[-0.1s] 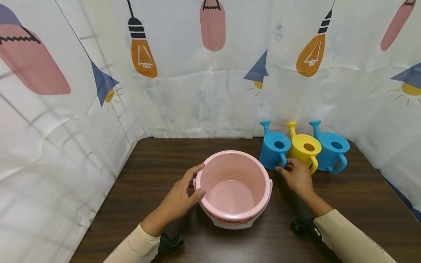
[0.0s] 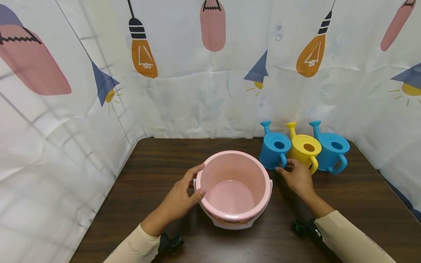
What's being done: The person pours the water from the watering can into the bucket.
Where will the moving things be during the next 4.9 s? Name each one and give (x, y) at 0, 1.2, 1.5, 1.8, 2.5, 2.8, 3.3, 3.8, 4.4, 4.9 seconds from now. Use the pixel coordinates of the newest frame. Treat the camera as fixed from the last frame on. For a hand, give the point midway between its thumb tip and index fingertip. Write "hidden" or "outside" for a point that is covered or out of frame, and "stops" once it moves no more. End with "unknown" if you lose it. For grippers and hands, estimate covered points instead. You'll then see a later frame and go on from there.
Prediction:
yellow watering can: (305, 150) (305, 150) (305, 150) (303, 152) (304, 153) (305, 150) (317, 144) (324, 146) (312, 153) (304, 157)
right hand: (276, 167) (316, 163) (313, 166) (309, 167) (309, 167) (313, 164) (331, 159) (346, 156) (341, 159) (333, 160)

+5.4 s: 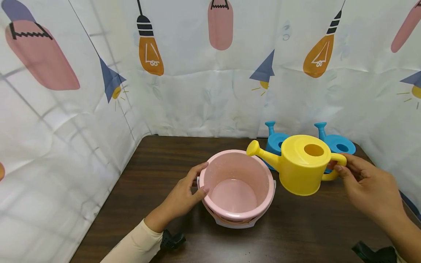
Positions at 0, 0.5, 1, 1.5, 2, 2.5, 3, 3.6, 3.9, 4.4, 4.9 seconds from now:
yellow watering can: (303, 165) (298, 168) (295, 169) (291, 168) (288, 166) (285, 166) stops
right hand: (333, 163) (328, 161) (321, 160) (320, 155) (311, 151) (306, 148) stops

